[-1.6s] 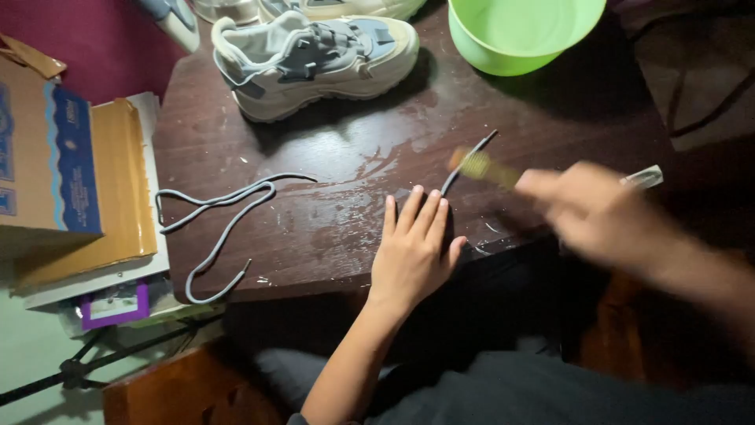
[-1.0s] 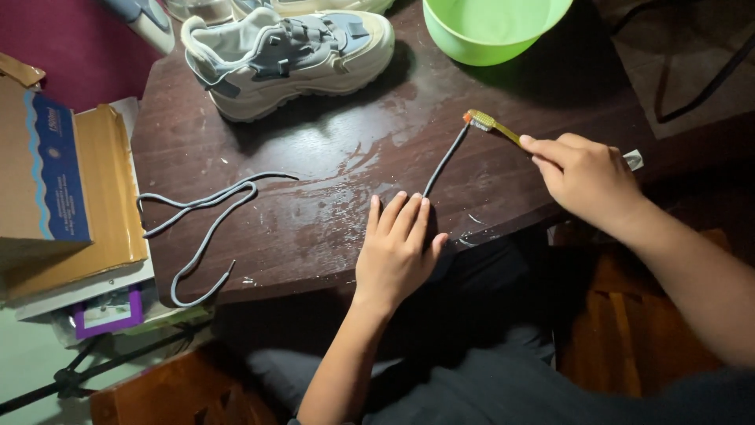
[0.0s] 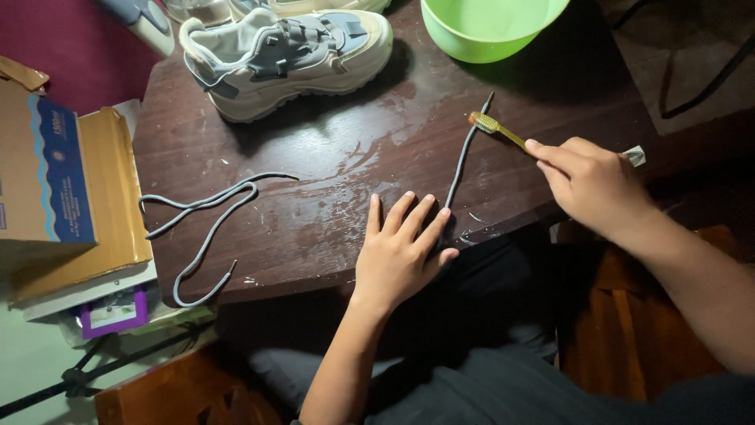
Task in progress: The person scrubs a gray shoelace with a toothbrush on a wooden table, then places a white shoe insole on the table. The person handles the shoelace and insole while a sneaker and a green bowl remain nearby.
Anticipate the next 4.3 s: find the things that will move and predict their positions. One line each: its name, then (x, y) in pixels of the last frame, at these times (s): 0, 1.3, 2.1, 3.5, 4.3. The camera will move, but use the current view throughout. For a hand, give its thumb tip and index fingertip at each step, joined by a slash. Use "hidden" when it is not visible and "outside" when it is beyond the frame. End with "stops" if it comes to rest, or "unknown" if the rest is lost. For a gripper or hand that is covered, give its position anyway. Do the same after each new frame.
yellow toothbrush: (513, 138) (492, 199) (466, 172) (519, 180) (528, 152)
gray shoelace: (462, 157) (475, 155) (474, 155) (500, 135) (489, 160)
right hand: (544, 165)/(529, 144) (531, 215)/(504, 198) (491, 205)/(481, 150) (553, 193)/(535, 175) (561, 176)/(545, 157)

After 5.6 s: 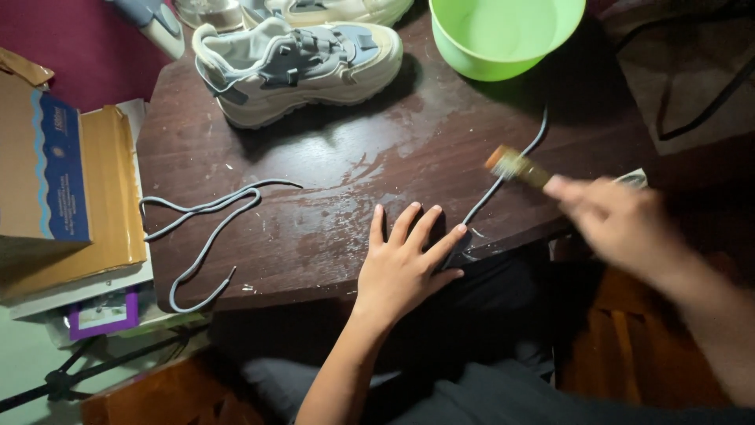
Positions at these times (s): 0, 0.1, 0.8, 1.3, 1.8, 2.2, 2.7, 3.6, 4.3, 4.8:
yellow toothbrush: (537, 177) (499, 227) (542, 158) (472, 232) (496, 161) (480, 193) (511, 167) (473, 205) (546, 127) (540, 135)
gray shoelace: (499, 182) (508, 170) (500, 170) (504, 164) (520, 138) (522, 138) (519, 139) (489, 135) (492, 153) (502, 155)
left hand: (461, 271)/(462, 228) (460, 270)/(460, 229) (461, 271)/(464, 224) (459, 279)/(460, 235) (459, 284)/(460, 227) (458, 272)/(453, 220) (464, 267)/(442, 220) (441, 245)/(425, 224) (433, 238)/(422, 238) (430, 238)/(420, 238)
right hand: (567, 205)/(554, 186) (542, 248)/(514, 231) (560, 194)/(559, 166) (500, 236)/(463, 215) (513, 177)/(497, 145) (528, 222)/(494, 203) (542, 191)/(529, 162) (503, 224)/(487, 210) (576, 154)/(561, 135) (576, 166)/(566, 164)

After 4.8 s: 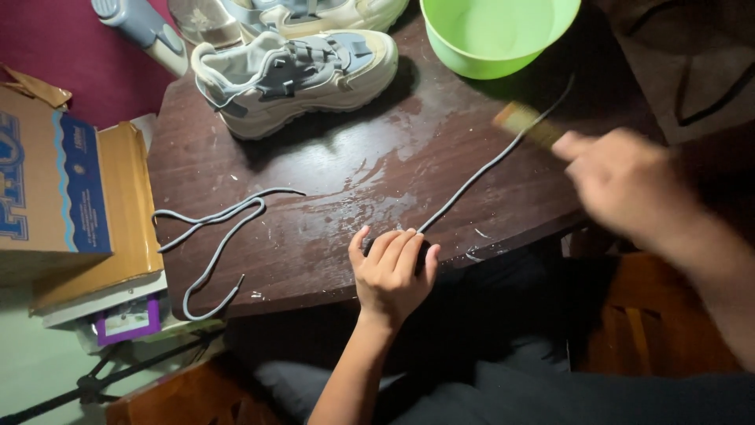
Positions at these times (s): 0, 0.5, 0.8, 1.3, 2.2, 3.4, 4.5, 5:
yellow toothbrush: (543, 132) (515, 158) (536, 136) (536, 127) (485, 208) (522, 162) (483, 188) (461, 202)
gray shoelace: (501, 156) (498, 148) (488, 142) (488, 145) (494, 127) (531, 140) (537, 141) (526, 138)
left hand: (433, 242)/(423, 242) (436, 240)/(424, 236) (440, 245)/(426, 231) (454, 255)/(434, 224) (462, 273)/(454, 227) (479, 255)/(459, 257) (421, 233)/(419, 214) (426, 237)/(422, 214)
right hand: (581, 162)/(572, 161) (554, 185)/(538, 163) (568, 168)/(550, 144) (566, 156)/(554, 142) (513, 223)/(474, 197) (559, 183)/(514, 153) (525, 217)/(497, 186) (501, 226)/(472, 205)

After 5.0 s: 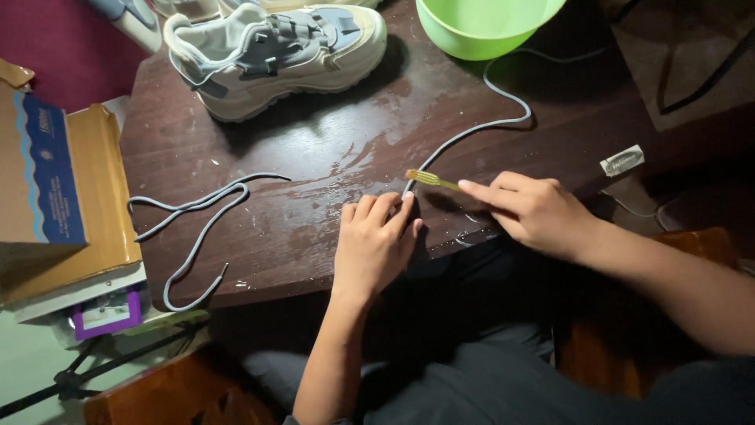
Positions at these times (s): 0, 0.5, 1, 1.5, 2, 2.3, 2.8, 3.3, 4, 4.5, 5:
yellow toothbrush: (452, 185) (539, 99) (531, 101) (491, 132) (459, 176) (550, 91) (483, 141) (483, 138) (455, 193) (443, 195) (452, 208)
gray shoelace: (519, 119) (496, 101) (489, 102) (500, 101) (505, 96) (503, 95) (504, 99) (503, 88) (499, 91) (493, 86) (485, 90)
left hand: (418, 221)/(413, 198) (419, 225)/(415, 202) (418, 225)/(415, 201) (417, 225)/(415, 203) (418, 226)/(416, 204) (418, 225)/(415, 202) (418, 225)/(415, 202) (417, 225)/(415, 204) (411, 221)/(403, 213) (413, 222)/(406, 211) (439, 254)/(440, 231)
right hand: (492, 210)/(463, 188) (562, 131)/(546, 113) (556, 127)/(542, 109) (520, 159)/(499, 137) (503, 201)/(475, 184) (579, 122)/(564, 103) (513, 165)/(493, 144) (524, 163)/(500, 143) (506, 214)/(470, 197) (488, 216)/(460, 199) (468, 216)/(448, 200)

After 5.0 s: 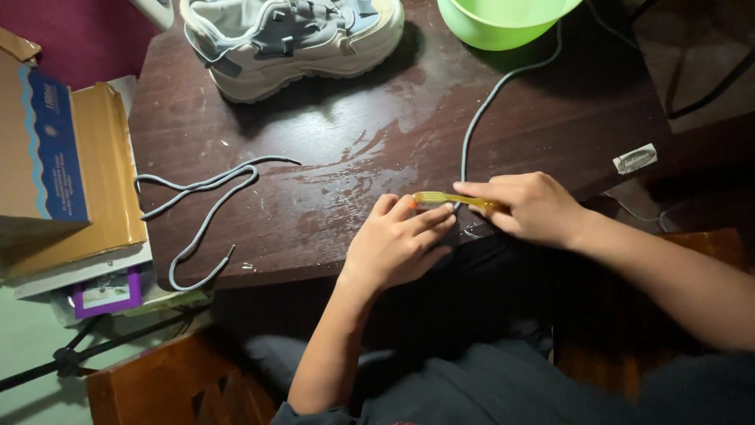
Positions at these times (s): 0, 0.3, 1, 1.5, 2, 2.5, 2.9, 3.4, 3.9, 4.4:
yellow toothbrush: (462, 199) (478, 157) (459, 203) (465, 197) (459, 190) (478, 177) (477, 169) (529, 113) (578, 82) (516, 125)
gray shoelace: (504, 79) (489, 84) (563, 103) (565, 114) (560, 112) (545, 108) (506, 89) (535, 81) (533, 90) (530, 98)
left hand: (449, 244)/(451, 221) (443, 237)/(440, 224) (406, 215)/(414, 215) (416, 204)/(401, 223) (411, 205)/(401, 217) (402, 206)/(395, 216) (405, 207)/(398, 219) (411, 209)/(403, 221) (403, 207)/(398, 216) (415, 205)/(403, 217)
right hand: (478, 207)/(459, 191) (514, 179)/(498, 163) (504, 224)/(474, 200) (505, 224)/(476, 200) (512, 213)/(471, 188) (525, 196)/(490, 177) (518, 194)/(490, 171) (559, 138)/(543, 118) (605, 109)/(591, 92) (547, 149)/(529, 129)

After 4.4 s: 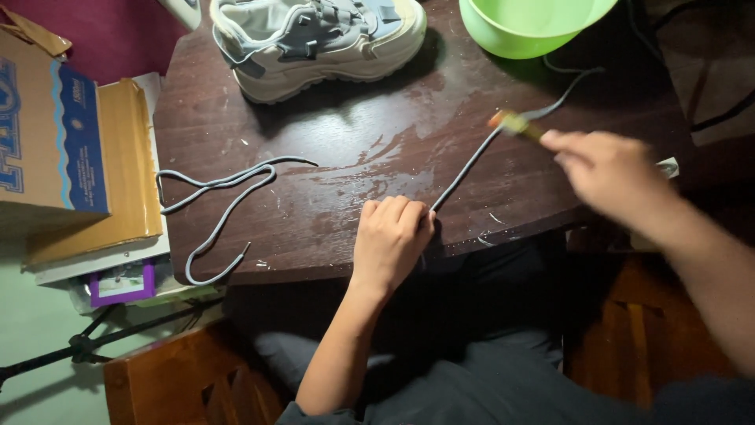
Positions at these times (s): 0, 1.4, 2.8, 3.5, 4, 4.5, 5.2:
yellow toothbrush: (534, 133) (523, 144) (549, 96) (551, 97) (486, 135) (396, 220) (399, 227)
gray shoelace: (551, 107) (543, 106) (535, 129) (516, 137) (472, 159) (463, 162) (487, 145)
left hand: (430, 211)/(418, 221) (427, 211)/(417, 222) (426, 222)/(422, 223) (355, 218)/(347, 221) (338, 233)/(330, 226) (343, 231)/(334, 232) (344, 230)/(339, 229)
right hand: (565, 159)/(548, 138) (571, 167)/(540, 148) (562, 117)/(566, 113) (566, 117)/(569, 111) (518, 174)/(504, 151) (430, 256)/(403, 230) (431, 255)/(408, 232)

